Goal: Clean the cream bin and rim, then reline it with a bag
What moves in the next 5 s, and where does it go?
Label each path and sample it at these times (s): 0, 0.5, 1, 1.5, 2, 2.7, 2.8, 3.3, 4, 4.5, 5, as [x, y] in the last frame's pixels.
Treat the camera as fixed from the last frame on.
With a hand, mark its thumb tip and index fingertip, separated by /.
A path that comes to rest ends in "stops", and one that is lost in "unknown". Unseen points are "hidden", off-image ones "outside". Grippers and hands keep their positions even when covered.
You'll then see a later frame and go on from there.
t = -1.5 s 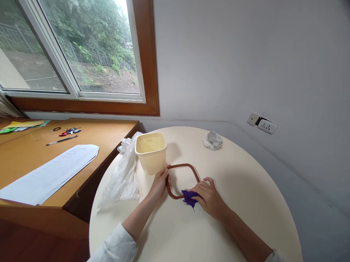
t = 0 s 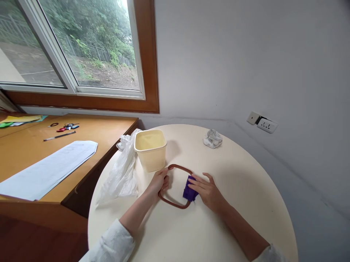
brown plastic bin rim: [177, 186] [183, 195] [186, 194] [185, 193] [185, 192] [215, 175] [229, 172] [240, 179] [249, 177] [249, 187] [249, 187]
purple cloth: [190, 189] [211, 172] [221, 169] [223, 174] [236, 178] [242, 180] stops
white plastic bag: [120, 173] [120, 173] [120, 173] [120, 173] [120, 173] [120, 173] [120, 173] [120, 173] [120, 173] [120, 173] [126, 168]
left hand: [170, 167]/[173, 169] [176, 172]/[181, 175] [176, 172]/[180, 174] [176, 172]/[180, 175] [176, 172]/[179, 176] [186, 177]/[185, 172] [185, 177]/[185, 173] [186, 179]/[188, 176] [188, 186]/[190, 186] [187, 193]/[192, 195] [126, 157]/[128, 158]
right hand: [201, 187]/[188, 187] [215, 172]/[213, 167] [229, 165]/[223, 164] [226, 169]/[223, 169] [241, 170]/[253, 162] [230, 170]/[227, 162] [245, 171]/[245, 164] [255, 178]/[252, 173] [233, 173]/[227, 167] [191, 164]/[190, 157] [190, 165]/[189, 158]

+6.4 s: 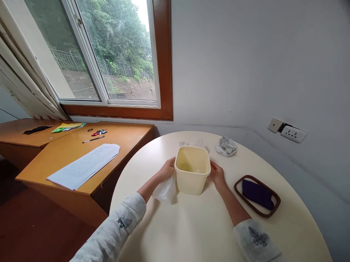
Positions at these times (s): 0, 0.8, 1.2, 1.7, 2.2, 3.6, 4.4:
white plastic bag: hidden [189, 123] [198, 153] [200, 149] [198, 135] [192, 147] [206, 189]
right hand: [208, 163]/[206, 159] [208, 163]/[205, 160] [209, 163]/[205, 161] [215, 136]/[203, 141] [198, 108]/[195, 111] [194, 170]/[189, 148] [233, 150]/[215, 143]

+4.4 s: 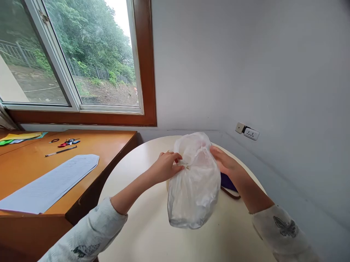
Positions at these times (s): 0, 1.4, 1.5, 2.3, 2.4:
white plastic bag: [193, 182] [181, 175] [180, 176] [178, 174] [178, 177]
left hand: [184, 166]/[183, 162] [146, 171]/[149, 172] [149, 165]/[151, 166] [165, 148]/[163, 153] [165, 153]/[162, 157]
right hand: [210, 148]/[197, 144] [206, 169]/[204, 169] [205, 170]/[202, 168] [192, 153]/[190, 155] [192, 156]/[190, 159]

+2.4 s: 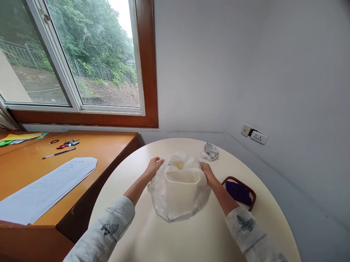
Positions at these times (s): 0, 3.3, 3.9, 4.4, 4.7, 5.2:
white plastic bag: [180, 186] [180, 209] [180, 207] [182, 204] [183, 196] [184, 201]
left hand: [167, 158]/[163, 163] [187, 229]/[189, 231] [184, 221]/[187, 221] [183, 205]/[185, 207] [183, 193]/[184, 193] [181, 195]/[162, 159]

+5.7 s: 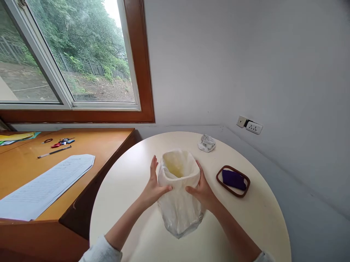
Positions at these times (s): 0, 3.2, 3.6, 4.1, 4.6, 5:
cream plastic bin: [179, 182] [181, 184] [181, 184] [182, 181] [180, 174] [179, 175]
white plastic bag: [180, 194] [179, 198] [178, 193] [181, 190] [182, 186] [181, 185]

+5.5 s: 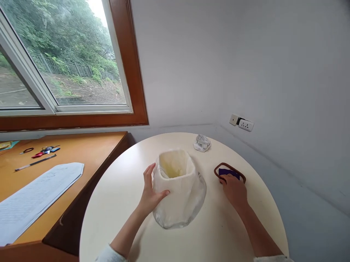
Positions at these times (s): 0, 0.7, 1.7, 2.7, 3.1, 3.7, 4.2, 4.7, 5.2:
brown plastic bin rim: [230, 175] [186, 135] [175, 162] [173, 165] [173, 165] [173, 166] [173, 166] [179, 171] [179, 171]
white plastic bag: [178, 190] [176, 198] stops
left hand: [169, 189]/[154, 164] [149, 140]/[151, 135] [162, 151]/[163, 151] [162, 155]/[165, 158] [160, 156]/[164, 162] [160, 157]/[164, 157] [158, 158]/[163, 157] [154, 172]/[154, 181] [163, 180]/[169, 180]
right hand: [224, 179]/[221, 178] [198, 149]/[191, 148] unknown

